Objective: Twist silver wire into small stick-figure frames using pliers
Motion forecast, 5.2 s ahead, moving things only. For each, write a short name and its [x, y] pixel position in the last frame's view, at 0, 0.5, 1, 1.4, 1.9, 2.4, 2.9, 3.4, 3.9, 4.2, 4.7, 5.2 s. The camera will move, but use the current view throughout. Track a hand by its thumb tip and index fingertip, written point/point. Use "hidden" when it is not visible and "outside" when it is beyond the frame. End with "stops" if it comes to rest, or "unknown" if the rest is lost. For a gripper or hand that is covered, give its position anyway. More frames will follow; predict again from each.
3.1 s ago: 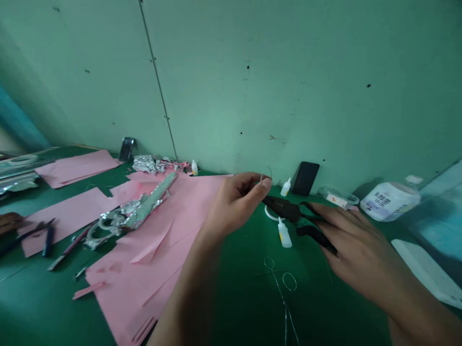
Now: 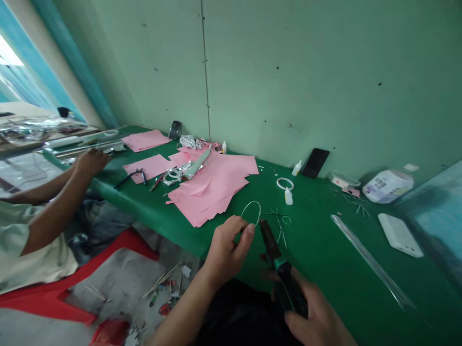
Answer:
green-handled pliers: [282, 266] [283, 267] [285, 261] [287, 260] [246, 228] [250, 208] [281, 222] [329, 249] [335, 252] stops
large silver wire loop: [250, 214] [251, 215] [256, 217] [264, 227] hidden hidden hidden [270, 235] [293, 254] [294, 263] [278, 243] [265, 238]
left hand: [251, 225]/[247, 241] [255, 232]/[257, 240] [244, 226]/[247, 219] [254, 236]/[253, 228] [225, 213]/[225, 214] [228, 194]/[229, 201] [261, 199]/[264, 211] [266, 223]/[277, 235] [281, 238]/[294, 253] [286, 245]/[292, 253] [274, 235]/[270, 242] [257, 227]/[256, 228]
right hand: [286, 307]/[263, 271] [291, 300]/[268, 262] [295, 290]/[278, 256] [300, 292]/[282, 265] [263, 232]/[254, 233] [265, 215]/[253, 209] [292, 239]/[285, 229] [327, 255]/[326, 250] [304, 245]/[295, 248] [304, 243]/[296, 246] [299, 229]/[293, 230] [291, 219]/[290, 219]

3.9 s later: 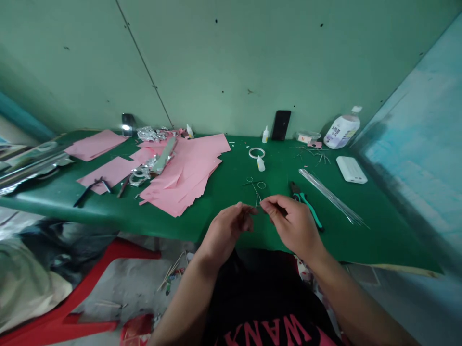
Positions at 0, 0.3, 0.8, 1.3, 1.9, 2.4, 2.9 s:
large silver wire loop: [256, 212] [257, 220] [251, 208] [242, 208] stops
small silver wire ring: [261, 185] [261, 185] [261, 185] [264, 185] [240, 203] stops
left hand: [244, 203]/[257, 212] [248, 207]/[255, 212] [245, 202]/[245, 209] [233, 200]/[234, 202] [237, 211]/[235, 203] [232, 211]/[235, 211] [231, 211]/[235, 211]
right hand: [262, 203]/[258, 207] [263, 200]/[260, 205] [267, 191]/[264, 193] [264, 185]/[263, 185] [242, 199]/[242, 200] stops

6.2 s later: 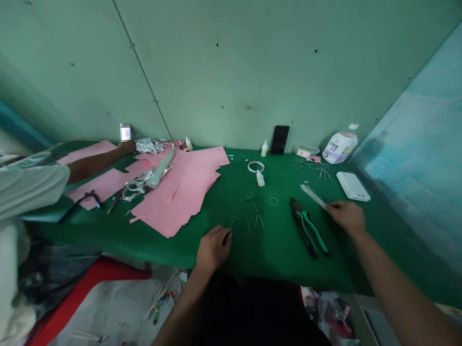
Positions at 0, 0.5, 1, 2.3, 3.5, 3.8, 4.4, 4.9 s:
silver wire strand: hidden hidden [234, 229] [228, 222] [240, 219] stops
left hand: [229, 234]/[233, 233] [242, 234]/[246, 231] [232, 225]/[230, 230] [209, 224]/[208, 226] [231, 218]/[231, 223] [232, 218]/[232, 223] [229, 219]/[231, 223] [235, 220]/[236, 225]
right hand: [327, 208]/[327, 209] [269, 232]/[268, 235] [264, 246]/[263, 256] [249, 228]/[246, 232] [238, 220]/[238, 220] [235, 219]/[235, 222] stops

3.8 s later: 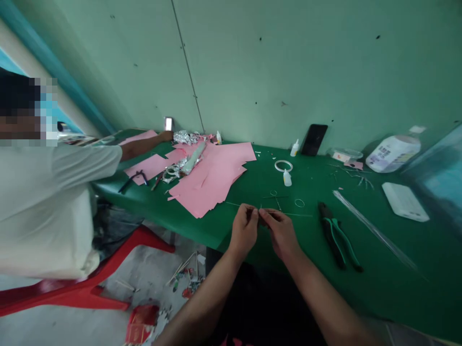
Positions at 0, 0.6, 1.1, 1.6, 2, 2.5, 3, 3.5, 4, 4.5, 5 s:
silver wire stick figure: [277, 201] [277, 201] [277, 201] [277, 201] [277, 201] [277, 201] [277, 201] [277, 201] [277, 201] [270, 195] [243, 198]
silver wire strand: [266, 210] [265, 210] [266, 210] [265, 211] [263, 213] [266, 205] [257, 206] [245, 213] hidden hidden hidden
left hand: [257, 208]/[256, 213] [255, 208]/[255, 212] [260, 210]/[261, 215] [257, 210]/[258, 214] [255, 213]/[259, 217] [252, 221]/[260, 224] [256, 213]/[259, 219] [243, 206]/[246, 211] [235, 210]/[237, 217] [235, 215]/[237, 219] [235, 216]/[237, 220]
right hand: [260, 210]/[259, 213] [262, 209]/[261, 214] [263, 210]/[262, 214] [264, 211]/[261, 216] [264, 213]/[263, 222] [268, 228]/[267, 233] [263, 226]/[262, 226] [253, 220]/[255, 214] [273, 208]/[273, 203] [267, 196]/[269, 198] [239, 199]/[241, 198]

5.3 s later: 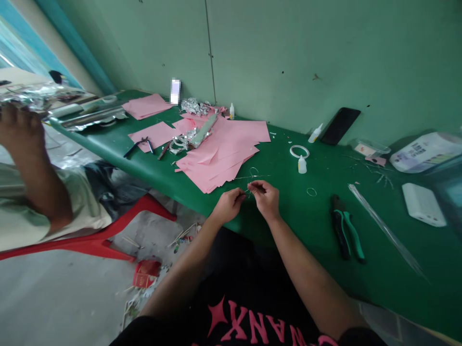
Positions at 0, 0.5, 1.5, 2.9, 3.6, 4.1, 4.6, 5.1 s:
silver wire stick figure: [253, 185] [254, 182] [282, 183] stops
left hand: [245, 196]/[246, 200] [244, 197]/[246, 200] [244, 196]/[246, 200] [247, 193]/[246, 186] [244, 191]/[244, 186] [246, 193]/[245, 190] [246, 196]/[250, 197] [247, 199]/[249, 199]
right hand: [249, 184]/[250, 185] [249, 185]/[251, 186] [242, 184]/[240, 189] [250, 197]/[250, 199] [245, 194]/[245, 184] [243, 190]/[240, 187] [243, 188]/[239, 188] [246, 186]/[241, 190]

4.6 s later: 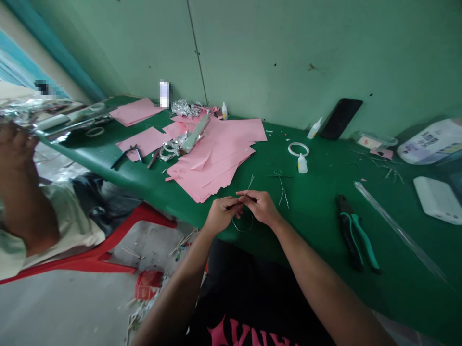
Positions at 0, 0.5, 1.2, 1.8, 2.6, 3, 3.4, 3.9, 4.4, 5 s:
large silver wire loop: [243, 219] [244, 220] [243, 218] [243, 217] [241, 220] [242, 222] [243, 221] [245, 219] [250, 219] [248, 211]
left hand: [243, 205]/[247, 206] [244, 208]/[246, 208] [244, 205]/[243, 203] [244, 204]/[242, 201] [244, 206]/[241, 202] [243, 205]/[240, 202] [244, 204]/[239, 201] [244, 204]/[238, 202] [247, 212]/[244, 199] [244, 205]/[242, 196]
right hand: [239, 197]/[235, 196] [242, 194]/[237, 198] [244, 194]/[244, 203] [245, 194]/[245, 202] [245, 194]/[248, 206] [245, 195]/[249, 207] [245, 194]/[248, 205] [244, 196]/[247, 206] [246, 194]/[247, 204] [250, 192]/[249, 201]

